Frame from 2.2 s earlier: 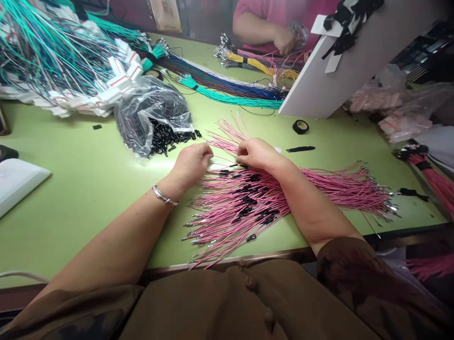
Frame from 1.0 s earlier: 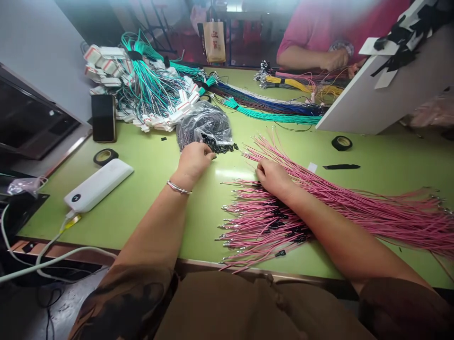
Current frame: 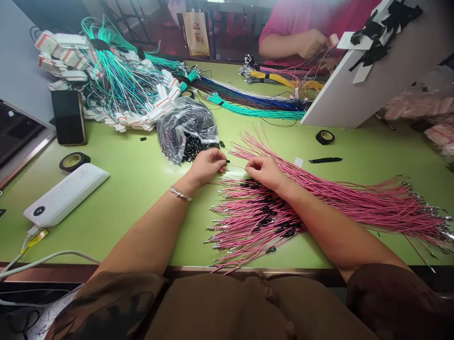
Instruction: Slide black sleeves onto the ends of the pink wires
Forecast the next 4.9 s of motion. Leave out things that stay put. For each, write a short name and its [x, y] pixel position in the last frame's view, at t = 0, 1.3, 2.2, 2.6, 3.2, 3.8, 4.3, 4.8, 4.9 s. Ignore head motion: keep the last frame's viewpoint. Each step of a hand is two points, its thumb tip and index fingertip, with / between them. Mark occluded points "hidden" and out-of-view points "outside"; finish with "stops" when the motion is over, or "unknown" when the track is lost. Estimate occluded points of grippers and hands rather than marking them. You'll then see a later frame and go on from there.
small black sleeve: [228, 161] [234, 167] [252, 180] hidden hidden hidden hidden hidden hidden
pink wire: [239, 167] [242, 169] [257, 180] hidden hidden hidden hidden hidden hidden
small black sleeve: hidden hidden hidden hidden hidden [187, 145] [198, 154] [229, 158] [231, 160]
left hand: [227, 164]/[226, 162] [231, 169]/[234, 168] [245, 180]/[252, 180] [244, 172]/[258, 174] [193, 162]/[198, 162] [187, 149]/[189, 149] [195, 162]/[196, 165] [234, 159]/[230, 158] [236, 160]/[232, 159]
right hand: [247, 170]/[247, 173] [247, 171]/[247, 174] [260, 153]/[257, 156] [250, 160]/[250, 162] [247, 166]/[247, 163] [249, 160]/[250, 160] [249, 165]/[249, 167] [253, 164]/[257, 166] [253, 164]/[257, 166]

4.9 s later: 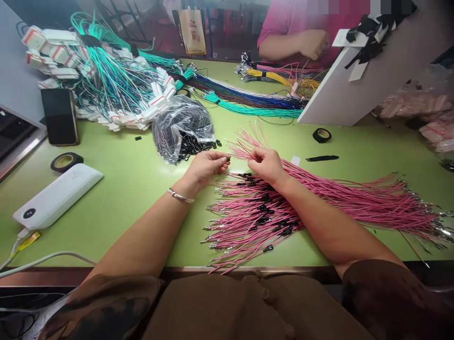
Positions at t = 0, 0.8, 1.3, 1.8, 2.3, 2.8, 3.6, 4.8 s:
small black sleeve: [228, 159] [231, 164] [245, 162] [247, 173] hidden hidden hidden hidden
pink wire: [240, 159] [241, 162] [249, 162] [253, 175] hidden hidden hidden hidden
small black sleeve: hidden hidden hidden hidden [200, 154] [213, 148] [228, 161] hidden
left hand: [233, 159]/[229, 158] [236, 163]/[232, 161] [249, 165]/[243, 159] [243, 173]/[249, 175] [202, 155]/[206, 156] [213, 154]/[214, 155] [231, 162]/[231, 157] [222, 141]/[223, 140]
right hand: [250, 163]/[254, 164] [250, 165]/[251, 168] [248, 165]/[250, 169] [247, 157]/[246, 158] [249, 160]/[250, 160] [243, 158]/[252, 164] [241, 164]/[249, 170] [249, 159]/[249, 160]

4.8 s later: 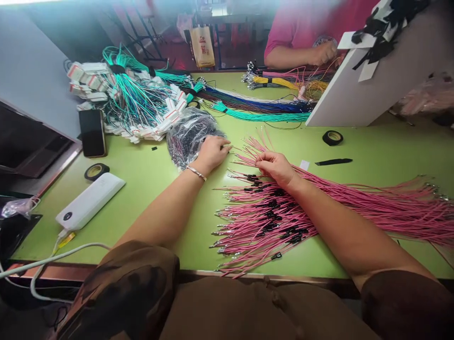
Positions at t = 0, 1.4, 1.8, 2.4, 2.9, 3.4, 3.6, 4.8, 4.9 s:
small black sleeve: [230, 146] [233, 155] [235, 160] [243, 164] [254, 178] hidden hidden hidden hidden
pink wire: [248, 164] [246, 164] [246, 163] [248, 166] [261, 178] hidden hidden hidden hidden
small black sleeve: hidden hidden hidden hidden hidden hidden [220, 160] [237, 162] [237, 163]
left hand: [230, 148]/[230, 146] [232, 155]/[232, 153] [235, 158]/[231, 159] [246, 166]/[241, 165] [248, 178]/[257, 178] [242, 173]/[247, 169] [222, 160]/[223, 160] [240, 163]/[238, 161] [241, 164]/[239, 162]
right hand: [255, 165]/[256, 165] [252, 164]/[257, 169] [250, 166]/[257, 172] [249, 167]/[255, 174] [255, 156]/[256, 164] [256, 160]/[256, 160] [255, 161]/[256, 163] [258, 168]/[260, 172] [258, 169]/[260, 173]

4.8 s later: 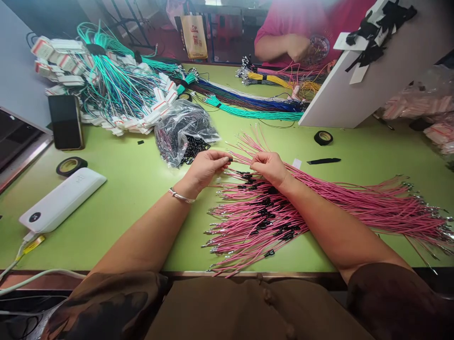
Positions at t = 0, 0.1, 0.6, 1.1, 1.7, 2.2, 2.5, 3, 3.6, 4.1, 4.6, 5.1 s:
small black sleeve: [231, 159] [231, 160] [232, 160] [234, 163] [237, 164] [238, 164] [243, 168] [248, 176] hidden hidden hidden hidden
pink wire: [243, 162] [243, 164] [243, 164] [243, 164] [244, 164] [244, 166] [247, 169] [255, 176] hidden hidden hidden hidden
small black sleeve: hidden hidden hidden hidden hidden hidden hidden hidden [214, 157] [232, 160] stops
left hand: [234, 160]/[232, 158] [235, 161]/[233, 159] [235, 161]/[233, 160] [237, 165]/[236, 163] [239, 168]/[242, 165] [238, 165]/[233, 167] [243, 169]/[241, 169] [237, 176]/[253, 176] [213, 158]/[214, 159] [234, 158]/[233, 159] stops
right hand: [252, 166]/[254, 170] [252, 167]/[254, 171] [253, 167]/[254, 171] [252, 167]/[252, 171] [246, 169]/[250, 173] [246, 167]/[250, 170] [243, 169]/[251, 174] [250, 154]/[253, 165] [247, 157]/[249, 161] [246, 162]/[251, 168] stops

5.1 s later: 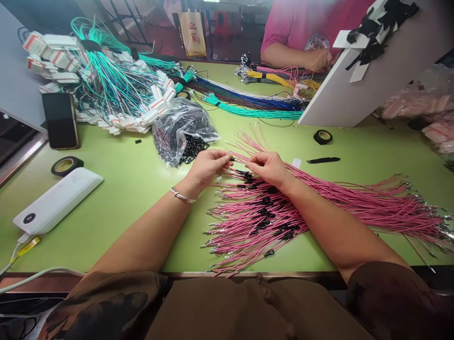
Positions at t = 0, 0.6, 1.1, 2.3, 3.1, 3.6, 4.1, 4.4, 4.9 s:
small black sleeve: [232, 159] [237, 165] [241, 167] hidden hidden hidden hidden hidden hidden
small black sleeve: hidden hidden hidden [205, 156] [223, 161] [219, 156] [224, 152] [227, 152] [230, 156]
left hand: [236, 157]/[232, 159] [243, 165]/[240, 165] [240, 165]/[247, 160] [203, 162]/[203, 164] [214, 154]/[218, 153] [212, 159]/[217, 161] [225, 152]/[222, 150] [228, 153]/[225, 152] [233, 157]/[231, 156]

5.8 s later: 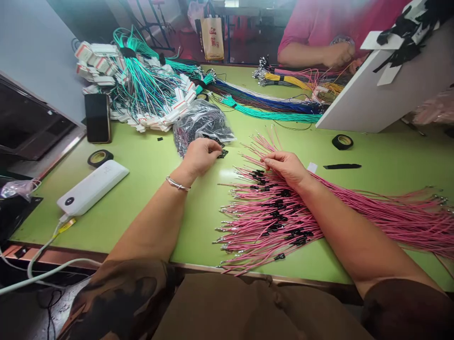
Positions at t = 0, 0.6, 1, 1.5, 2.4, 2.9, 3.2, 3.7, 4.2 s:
small black sleeve: [223, 151] [232, 147] [246, 153] [244, 156] [261, 166] [260, 173] [259, 173] hidden hidden
pink wire: [255, 161] [256, 161] [255, 161] [255, 161] [265, 167] [269, 175] [268, 175] hidden hidden
small black sleeve: hidden hidden hidden hidden hidden hidden hidden [219, 140] [250, 162]
left hand: [222, 153]/[225, 153] [231, 152]/[234, 149] [246, 158]/[246, 150] [247, 155]/[243, 154] [260, 169]/[263, 167] [252, 176]/[257, 178] [252, 178]/[253, 178] [218, 143]/[219, 144] [250, 164]/[248, 169]
right hand: [262, 161]/[263, 162] [262, 164]/[265, 168] [260, 165]/[264, 169] [261, 164]/[265, 169] [263, 162]/[265, 173] [276, 148]/[274, 154] [265, 161]/[265, 162] [269, 157]/[269, 160] [268, 164]/[269, 166]

